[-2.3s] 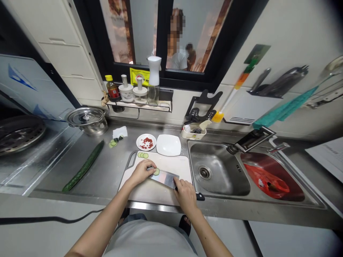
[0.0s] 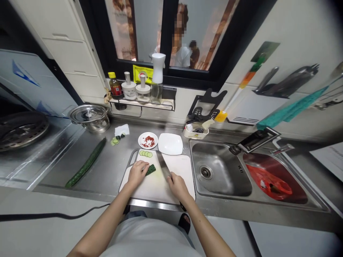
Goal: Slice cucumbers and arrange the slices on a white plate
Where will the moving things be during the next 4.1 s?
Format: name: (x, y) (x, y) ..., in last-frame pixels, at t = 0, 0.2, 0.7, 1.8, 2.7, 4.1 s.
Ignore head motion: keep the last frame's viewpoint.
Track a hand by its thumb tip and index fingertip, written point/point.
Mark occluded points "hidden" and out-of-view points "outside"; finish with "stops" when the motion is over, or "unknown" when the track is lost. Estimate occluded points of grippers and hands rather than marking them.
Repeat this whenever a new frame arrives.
kitchen knife with black handle: (165, 168) (161, 169) (159, 171) (161, 177) stops
right hand: (170, 176)/(168, 178) (166, 176)/(166, 179) (166, 178)/(165, 179) (169, 187)/(167, 187) (169, 187)/(166, 186) (167, 186)/(164, 185)

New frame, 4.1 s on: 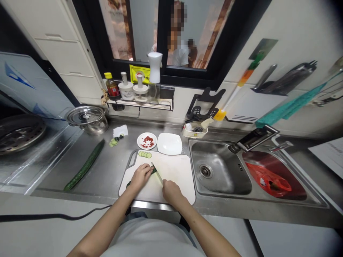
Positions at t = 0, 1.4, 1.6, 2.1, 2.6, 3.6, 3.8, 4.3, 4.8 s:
kitchen knife with black handle: (159, 177) (158, 175) (160, 179) (161, 180) (162, 179) (169, 172) (169, 170) (169, 171) (171, 179)
thin cucumber slice: hidden hidden hidden hidden hidden hidden (163, 162) (159, 162) (158, 170)
left hand: (152, 170)/(154, 170) (152, 170)/(154, 170) (152, 170)/(154, 170) (152, 170)/(155, 169) (152, 170)/(154, 169) (150, 167)/(152, 165) (149, 167)/(151, 165) (154, 160)/(154, 154) (158, 168)/(159, 167)
right hand: (167, 186)/(164, 185) (165, 186)/(162, 185) (167, 190)/(164, 188) (168, 191)/(166, 189) (169, 189)/(166, 189) (176, 180)/(174, 180) (176, 178)/(174, 174) (176, 180)/(175, 170) (177, 186)/(175, 176)

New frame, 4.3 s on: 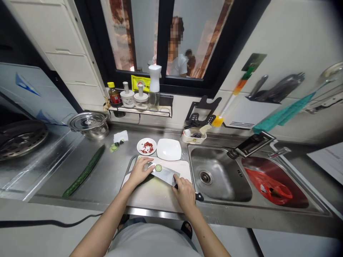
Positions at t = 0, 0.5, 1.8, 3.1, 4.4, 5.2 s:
kitchen knife with black handle: (168, 177) (170, 185) (174, 184) (171, 179) (160, 180) (158, 179)
thin cucumber slice: (158, 168) (158, 176) (151, 161) stops
left hand: (153, 165)/(153, 160) (157, 174)/(158, 173) (148, 160)/(149, 160) (140, 164)/(141, 162) (151, 177)/(154, 175) (151, 178)/(154, 175)
right hand: (175, 186)/(174, 175) (177, 192)/(174, 182) (181, 193)/(179, 187) (178, 188)/(176, 186) (166, 186)/(166, 190) (164, 187)/(164, 189)

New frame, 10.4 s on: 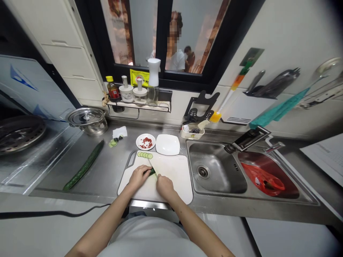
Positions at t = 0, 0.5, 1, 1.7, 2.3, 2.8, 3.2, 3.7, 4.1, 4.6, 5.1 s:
kitchen knife with black handle: (154, 171) (161, 182) (166, 180) (165, 183) (164, 178) (165, 178) (166, 177) (166, 178) (168, 176) (165, 168) (160, 172)
partly cut cucumber: (146, 175) (147, 173) (144, 173) (147, 167) stops
thin cucumber slice: hidden hidden (158, 173) (155, 178) (153, 171) (145, 157) (153, 155) stops
left hand: (150, 170)/(153, 168) (149, 169)/(152, 167) (145, 163)/(147, 162) (155, 178)/(155, 177) (154, 174)/(156, 166) (148, 160)/(148, 158) (151, 155)/(152, 154) (152, 156)/(151, 156) (147, 153)/(148, 153) (144, 164)/(145, 164) (148, 168)/(150, 167)
right hand: (161, 180)/(159, 179) (168, 191)/(166, 191) (174, 184)/(171, 180) (171, 186)/(168, 178) (173, 181)/(169, 173) (175, 183)/(172, 175) (176, 183)/(173, 176) (176, 182)/(173, 176) (177, 182)/(174, 176) (171, 174)/(168, 175) (166, 179)/(164, 180)

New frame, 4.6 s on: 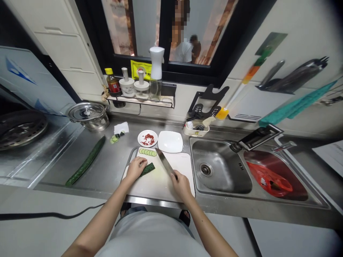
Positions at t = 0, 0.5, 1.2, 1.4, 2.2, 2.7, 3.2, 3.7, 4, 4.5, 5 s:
kitchen knife with black handle: (167, 167) (162, 170) (158, 170) (158, 171) (157, 171) (158, 174) (156, 168) stops
left hand: (146, 162)/(147, 161) (150, 166)/(151, 164) stops
right hand: (173, 173)/(170, 174) (168, 178)/(166, 179) (165, 179)/(163, 179) (165, 180)/(163, 180) (165, 180)/(162, 179) (166, 181)/(163, 181) (163, 177)/(160, 177) stops

